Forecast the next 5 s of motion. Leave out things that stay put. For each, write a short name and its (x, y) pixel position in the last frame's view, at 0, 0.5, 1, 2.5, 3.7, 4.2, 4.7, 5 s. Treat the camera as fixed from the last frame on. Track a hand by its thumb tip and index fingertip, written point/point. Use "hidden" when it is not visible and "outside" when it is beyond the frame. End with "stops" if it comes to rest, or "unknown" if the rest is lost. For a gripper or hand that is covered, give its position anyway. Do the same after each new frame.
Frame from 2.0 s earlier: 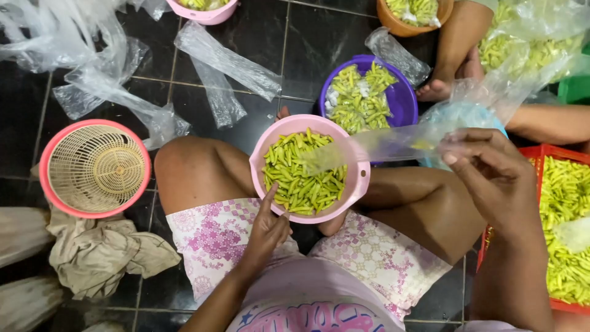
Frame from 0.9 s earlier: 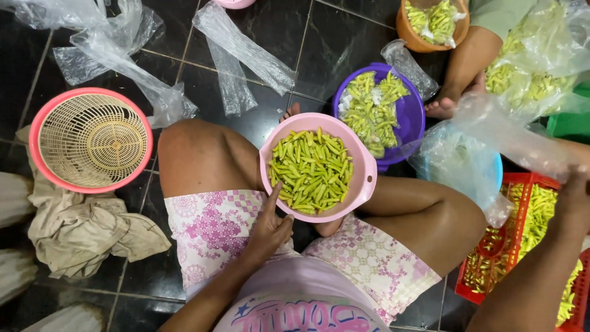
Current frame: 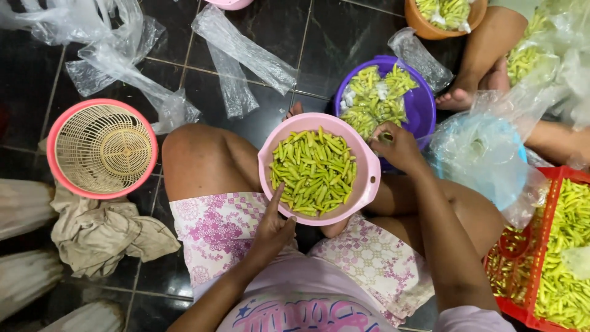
clear plastic bag of green chilies: (376, 132) (333, 173) (309, 194) (292, 205) (318, 208) (345, 203) (341, 207) (335, 201)
left hand: (293, 221)/(280, 183) (296, 222)/(286, 182) (304, 223)/(300, 181) (299, 220)/(301, 230) (287, 211)/(298, 218) (294, 198)/(297, 213) (302, 204)/(325, 204) (304, 203)/(328, 199)
right hand: (370, 144)/(377, 135) (365, 178)/(361, 165) (311, 208)/(309, 202) (296, 234)/(293, 178) (335, 232)/(345, 195) (373, 221)/(389, 194) (379, 210)/(371, 195) (368, 200)/(362, 195)

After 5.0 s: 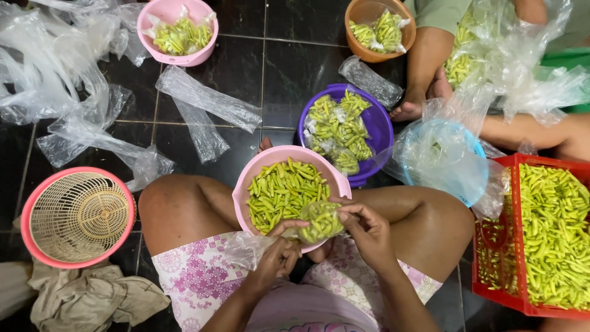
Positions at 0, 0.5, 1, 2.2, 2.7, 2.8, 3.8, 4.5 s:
clear plastic bag of green chilies: (312, 225) (323, 221) (312, 225) (332, 229) (391, 190) (422, 174) (443, 152) (443, 167)
left hand: (284, 233)/(306, 224) (284, 240)/(295, 235) (291, 246)/(311, 240) (300, 285)/(315, 271) (296, 280)/(308, 256) (296, 277)/(309, 255) (289, 277)/(305, 259) (290, 277)/(306, 263)
right hand: (342, 218)/(336, 214) (365, 208)/(362, 207) (343, 227)/(339, 224) (401, 201)/(403, 198) (481, 162)/(475, 155) (508, 158)/(503, 150) (419, 168)/(422, 153) (392, 151)/(397, 133)

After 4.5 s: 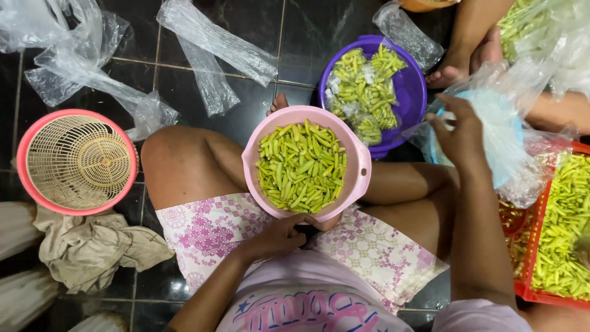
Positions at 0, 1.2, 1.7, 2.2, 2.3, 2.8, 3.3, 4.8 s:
clear plastic bag of green chilies: (368, 130) (389, 130) (340, 220) (302, 235) (304, 239) (328, 227) (315, 217) (357, 180)
left hand: (300, 239)/(318, 227) (295, 236)/(316, 226) (301, 236)/(315, 216) (306, 230)/(304, 238) (306, 228)/(310, 234) (309, 239)/(305, 248) (299, 227)/(299, 238) (277, 206)/(294, 189)
right hand: (427, 119)/(437, 98) (400, 143)/(408, 136) (380, 227)/(362, 216) (299, 234)/(290, 209) (307, 225)/(300, 210) (348, 209)/(341, 170) (340, 218)/(325, 199) (416, 177)/(430, 173)

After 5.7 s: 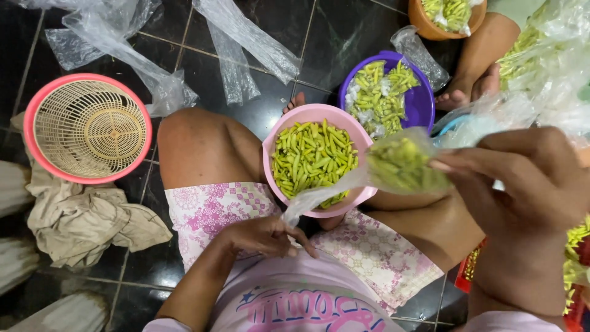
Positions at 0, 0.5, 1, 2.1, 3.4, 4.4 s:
clear plastic bag of green chilies: (383, 171) (368, 175) (384, 163) (409, 163) (446, 140) (446, 140)
clear plastic bag of green chilies: hidden hidden hidden (439, 88) (400, 75) (367, 199)
left hand: (294, 256)/(311, 253) (314, 200)/(324, 149) (361, 163)/(370, 156) (354, 163)/(360, 158) (298, 180)/(310, 146) (340, 208)/(351, 183)
right hand: (432, 156)/(443, 155) (405, 175)/(410, 162) (393, 169)/(401, 134) (373, 173)/(375, 145) (379, 91)/(386, 73) (383, 193)/(377, 177)

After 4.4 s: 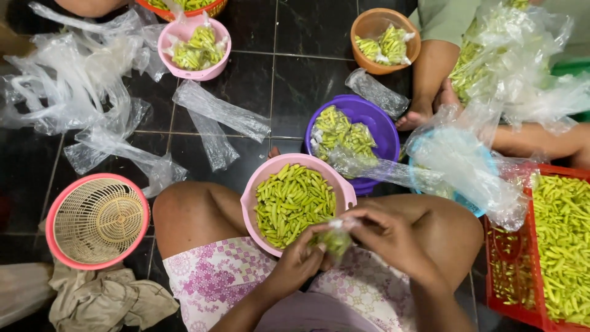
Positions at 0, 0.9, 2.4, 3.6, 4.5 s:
clear plastic bag of green chilies: (336, 238) (314, 231) (373, 199) (373, 175) (514, 102)
left hand: (322, 251)/(327, 225) (308, 255)/(312, 262) (279, 229)/(282, 224) (278, 229)/(282, 206) (272, 227)/(281, 205)
right hand: (353, 228)/(343, 215) (327, 246)/(311, 209) (421, 198)/(429, 184) (426, 151)/(435, 153) (535, 106)/outside

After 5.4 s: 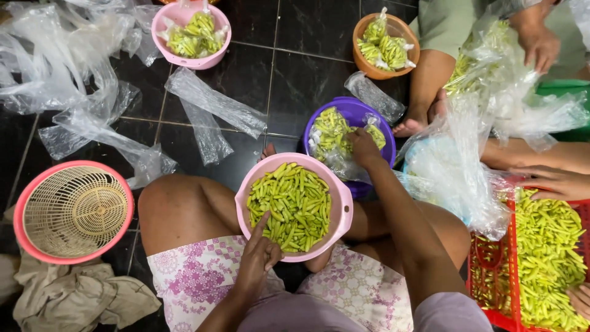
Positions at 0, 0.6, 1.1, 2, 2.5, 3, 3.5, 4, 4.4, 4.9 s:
clear plastic bag of green chilies: (350, 143) (360, 180) (297, 237) (306, 264) (312, 252) (300, 233) (298, 243) (268, 243) (330, 230) (307, 228)
left hand: (266, 240)/(271, 213) (279, 241)/(283, 213) (287, 243)/(296, 220) (291, 255)/(307, 248) (291, 249)/(303, 247) (283, 234)/(298, 224) (304, 250)/(312, 258) (305, 250)/(310, 261) (307, 250)/(320, 243) (307, 252)/(286, 264)
right hand: (358, 150)/(346, 134) (368, 191)/(370, 166) (310, 255)/(304, 221) (314, 284)/(299, 274) (349, 279)/(347, 278) (306, 256)/(295, 235) (307, 262)/(298, 225) (285, 250)/(274, 235) (365, 176)/(368, 162) (345, 268)/(355, 237)

